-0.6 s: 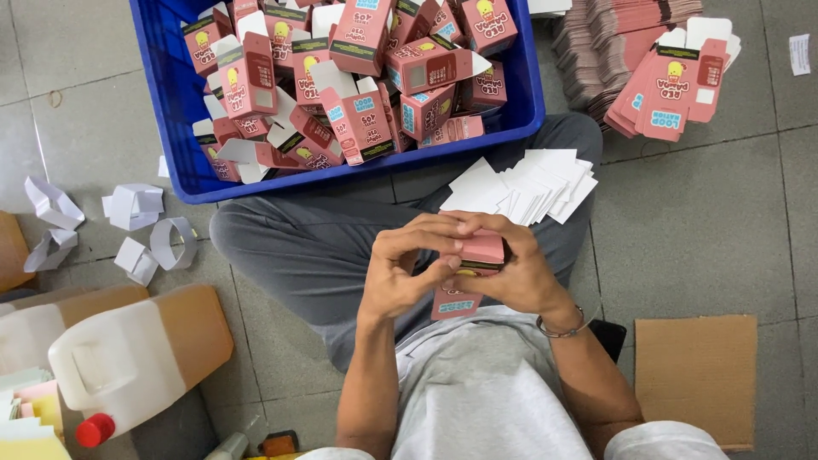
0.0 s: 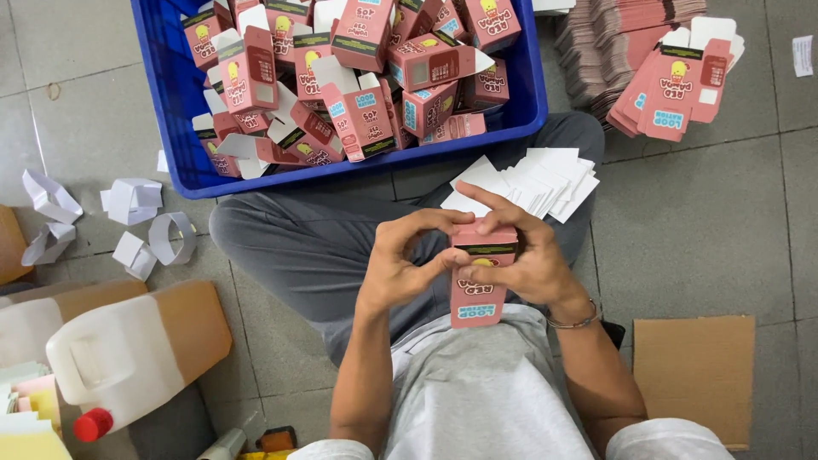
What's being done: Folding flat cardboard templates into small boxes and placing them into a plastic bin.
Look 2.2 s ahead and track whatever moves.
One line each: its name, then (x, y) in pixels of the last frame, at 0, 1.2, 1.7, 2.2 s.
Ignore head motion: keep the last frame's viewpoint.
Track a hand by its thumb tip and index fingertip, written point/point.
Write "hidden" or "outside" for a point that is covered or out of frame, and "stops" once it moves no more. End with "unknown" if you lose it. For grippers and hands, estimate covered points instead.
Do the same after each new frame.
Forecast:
pink cardboard box: (482, 271) (485, 265) (503, 291) (504, 301)
left hand: (470, 254)/(464, 233) (470, 254)/(470, 241) (474, 284)/(478, 230) (487, 300)/(496, 253)
right hand: (460, 276)/(476, 235) (463, 265)/(481, 238) (498, 236)/(488, 208) (497, 240)/(479, 236)

